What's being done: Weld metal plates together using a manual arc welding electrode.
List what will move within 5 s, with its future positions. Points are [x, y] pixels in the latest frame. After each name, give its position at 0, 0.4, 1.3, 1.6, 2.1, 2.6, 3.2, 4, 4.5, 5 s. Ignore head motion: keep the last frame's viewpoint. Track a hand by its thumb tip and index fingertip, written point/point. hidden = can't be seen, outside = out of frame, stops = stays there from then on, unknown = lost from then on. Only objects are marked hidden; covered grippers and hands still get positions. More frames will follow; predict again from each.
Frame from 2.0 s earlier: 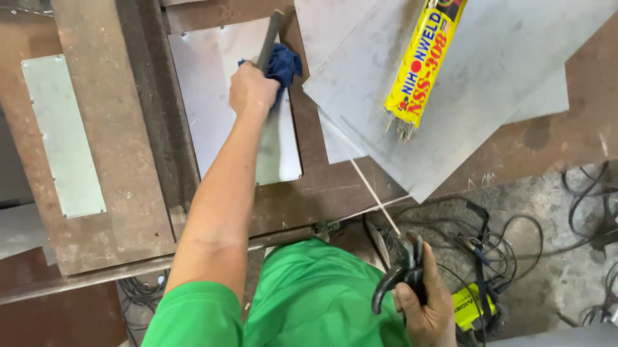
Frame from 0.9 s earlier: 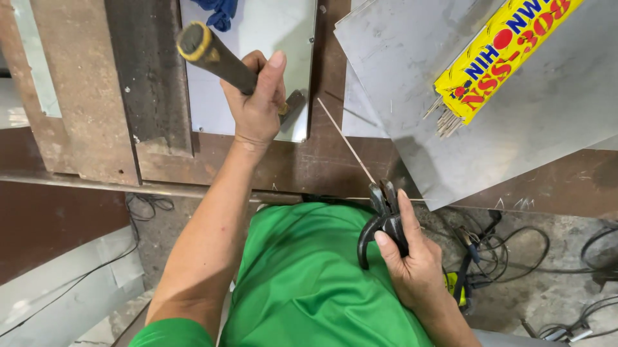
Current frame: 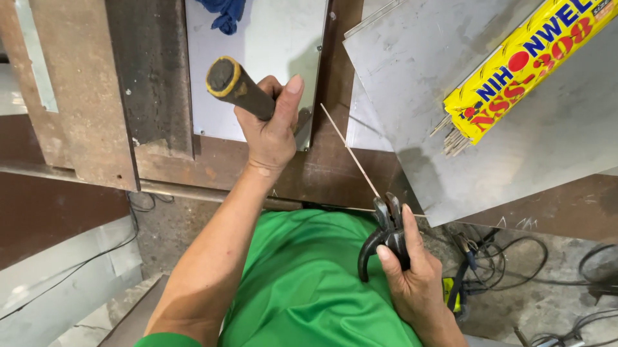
hammer with black and yellow handle: [259, 102] [259, 102] [277, 113] [280, 112] [281, 113] [282, 113] [282, 115] [282, 114] [282, 112] [284, 118]
black electrode holder with welding rod: [391, 233] [394, 233] [392, 227] [394, 224] [392, 223] [391, 223] [391, 221] [392, 220] [393, 221] [398, 221]
left hand: [297, 85]/[280, 119] [300, 81]/[281, 115] [316, 89]/[296, 117] [317, 86]/[298, 116] [316, 86]/[299, 114] [316, 86]/[300, 115] [317, 87]/[298, 116] [314, 89]/[299, 116] [315, 86]/[301, 114] [321, 87]/[302, 114]
right hand: [382, 249]/[409, 208] [385, 248]/[410, 207] [382, 242]/[407, 200] [384, 239]/[409, 198] [383, 238]/[406, 196] [383, 237]/[405, 196] [382, 236]/[403, 194] [382, 233]/[402, 190] [383, 236]/[408, 194] [388, 235]/[416, 193]

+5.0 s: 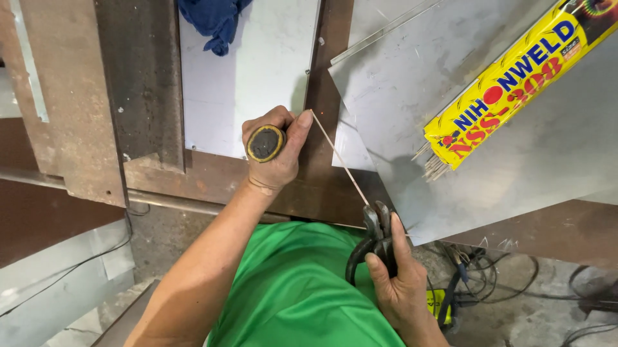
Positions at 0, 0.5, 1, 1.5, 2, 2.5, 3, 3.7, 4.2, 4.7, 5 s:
hammer with black and yellow handle: [270, 141] [248, 12] outside outside outside outside outside outside [327, 295] [205, 275] [179, 250]
black electrode holder with welding rod: [380, 241] [404, 170] [389, 134] [389, 127] [388, 127] [389, 123] [394, 140] [391, 250] [392, 344] [312, 338] [265, 336]
left hand: [307, 113]/[289, 137] outside/[272, 36] outside outside outside outside outside outside [322, 301]/[327, 290] [216, 292]/[215, 277] [184, 264]/[180, 250]
right hand: [370, 255]/[398, 214] [391, 192]/[429, 146] [374, 151]/[411, 108] [373, 147]/[410, 101] [373, 148]/[409, 103] [374, 142]/[409, 93] [380, 157]/[418, 114] [376, 260]/[436, 228] outside/[396, 330] [305, 334]/[319, 325] [256, 329]/[272, 326]

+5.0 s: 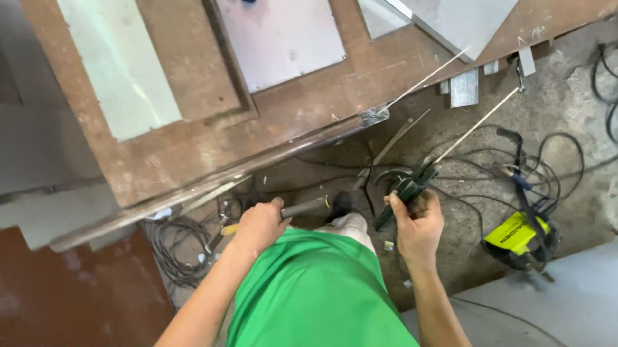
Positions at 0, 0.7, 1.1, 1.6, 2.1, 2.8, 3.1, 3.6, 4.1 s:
hammer with black and yellow handle: [275, 215] [182, 170] [172, 163] [172, 166] [172, 167] [159, 177] stops
black electrode holder with welding rod: [408, 191] [347, 199] [369, 161] [448, 71] outside outside outside stops
rusty steel channel beam: [193, 53] [193, 53] [193, 53] [193, 53] [193, 53] [193, 53] [174, 3] outside outside
left hand: [289, 219]/[277, 209] [206, 176]/[195, 164] [195, 168]/[176, 152] [173, 168]/[159, 159] [156, 155]/[149, 154] [154, 137]/[149, 144] [179, 71]/[188, 97] [127, 40]/[133, 81] outside
right hand: [395, 197]/[406, 189] [331, 204]/[345, 197] [355, 168]/[369, 159] [412, 81]/[446, 85] outside outside outside outside outside

